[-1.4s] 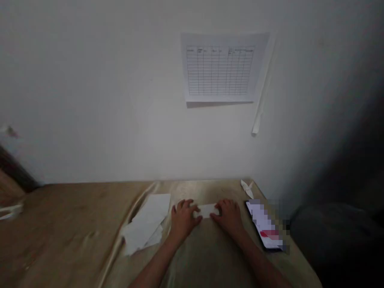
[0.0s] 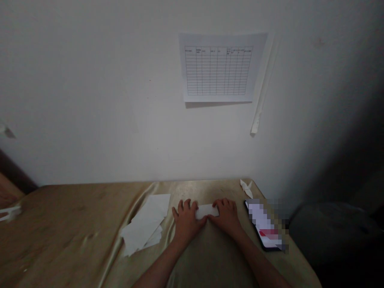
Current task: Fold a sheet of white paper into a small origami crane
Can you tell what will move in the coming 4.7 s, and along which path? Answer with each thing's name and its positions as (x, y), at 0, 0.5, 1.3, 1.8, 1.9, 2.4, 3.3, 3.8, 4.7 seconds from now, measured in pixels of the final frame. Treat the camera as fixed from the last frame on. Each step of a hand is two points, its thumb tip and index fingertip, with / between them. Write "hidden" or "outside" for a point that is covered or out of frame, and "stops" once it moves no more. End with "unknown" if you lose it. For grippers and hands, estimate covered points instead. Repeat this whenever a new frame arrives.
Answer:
left hand: (204, 217)/(197, 207) (202, 219)/(198, 208) (192, 220)/(196, 209) (202, 218)/(197, 207) (204, 218)/(197, 206) (204, 217)/(197, 206) (195, 220)/(197, 208) (194, 219)/(197, 209) (202, 218)/(197, 206)
right hand: (210, 216)/(214, 207) (212, 216)/(213, 207) (223, 215)/(215, 206) (214, 216)/(214, 206) (212, 216)/(214, 206) (210, 216)/(214, 205) (220, 216)/(216, 205) (221, 213)/(216, 205) (214, 216)/(215, 205)

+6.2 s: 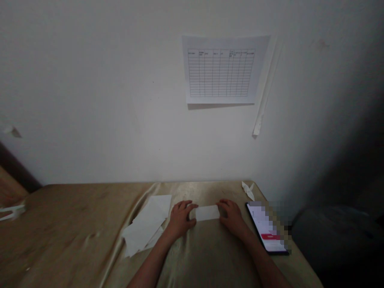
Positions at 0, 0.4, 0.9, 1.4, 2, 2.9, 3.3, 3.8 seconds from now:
small white folding paper: (208, 213) (208, 213) (207, 212) (207, 213) (207, 214) (209, 220) (209, 220) (207, 218)
left hand: (193, 222)/(197, 207) (193, 222)/(197, 207) (192, 222)/(197, 206) (192, 220)/(197, 210) (192, 212)/(197, 209) (197, 223)/(197, 210) (200, 226)/(209, 219) (205, 234)/(209, 218)
right hand: (224, 218)/(217, 204) (224, 218)/(217, 205) (225, 218)/(217, 206) (219, 212)/(217, 207) (220, 205)/(218, 213) (217, 224)/(216, 218) (220, 223)/(213, 215) (217, 219)/(212, 213)

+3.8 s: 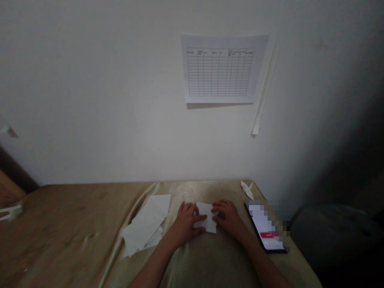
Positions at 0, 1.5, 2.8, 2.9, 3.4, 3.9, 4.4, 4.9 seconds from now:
left hand: (204, 233)/(208, 217) (199, 216)/(200, 208) (198, 217)/(203, 209) (198, 217)/(203, 209) (198, 217)/(203, 208) (199, 214)/(203, 209) (199, 214)/(203, 209) (203, 215)/(202, 209)
right hand: (216, 218)/(212, 212) (214, 211)/(213, 213) (212, 213)/(210, 211) (212, 213)/(210, 211) (213, 212)/(210, 211) (213, 212)/(214, 213) (213, 211)/(213, 212) (208, 214)/(208, 211)

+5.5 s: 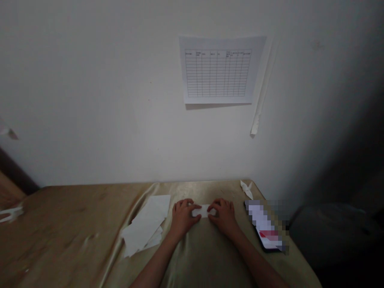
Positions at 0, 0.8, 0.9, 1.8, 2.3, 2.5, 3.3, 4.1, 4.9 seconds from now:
left hand: (199, 217)/(201, 208) (192, 218)/(196, 208) (191, 218)/(197, 208) (194, 217)/(193, 214) (196, 218)/(195, 205) (197, 219)/(196, 206) (196, 221)/(197, 205) (196, 218)/(197, 206) (196, 215)/(197, 214)
right hand: (210, 215)/(208, 211) (218, 216)/(210, 210) (218, 216)/(210, 210) (212, 215)/(210, 210) (210, 215)/(212, 204) (211, 213)/(212, 207) (210, 212)/(209, 210) stops

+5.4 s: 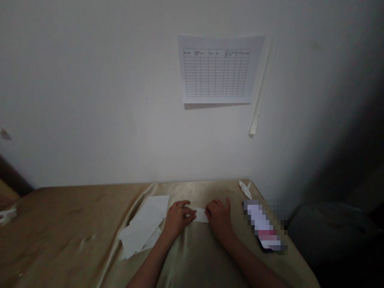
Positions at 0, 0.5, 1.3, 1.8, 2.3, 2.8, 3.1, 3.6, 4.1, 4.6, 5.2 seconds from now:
left hand: (194, 216)/(195, 213) (193, 218)/(195, 212) (192, 220)/(195, 212) (192, 220)/(194, 212) (193, 219)/(195, 211) (193, 219)/(193, 212) (194, 219)/(194, 213) (201, 223)/(196, 211) (194, 222)/(195, 211) (189, 221)/(194, 212) (200, 223)/(196, 210)
right hand: (209, 210)/(206, 212) (209, 209)/(206, 212) (198, 219)/(203, 212) (198, 220)/(204, 209) (210, 223)/(206, 212) (219, 224)/(211, 216) (215, 223)/(210, 216) (204, 222)/(206, 211) (212, 224)/(207, 211) (220, 225)/(211, 214) (206, 224)/(209, 214)

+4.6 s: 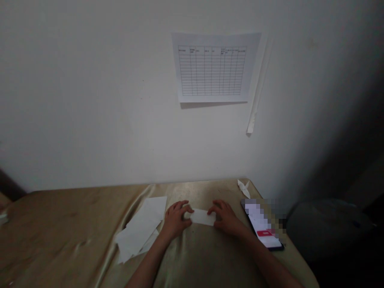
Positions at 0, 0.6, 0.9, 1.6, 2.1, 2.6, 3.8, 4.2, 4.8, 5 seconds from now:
left hand: (188, 222)/(192, 213) (198, 224)/(194, 210) (197, 224)/(193, 211) (186, 222)/(191, 213) (187, 224)/(191, 213) (192, 225)/(196, 213) (194, 220)/(196, 214) (196, 224)/(196, 215) stops
right hand: (218, 225)/(209, 214) (205, 225)/(207, 214) (204, 225)/(206, 212) (213, 227)/(207, 212) (211, 231)/(207, 213) (208, 227)/(203, 211) (210, 213)/(205, 214) (210, 215)/(208, 217) (209, 211)/(209, 212) (208, 209)/(207, 211)

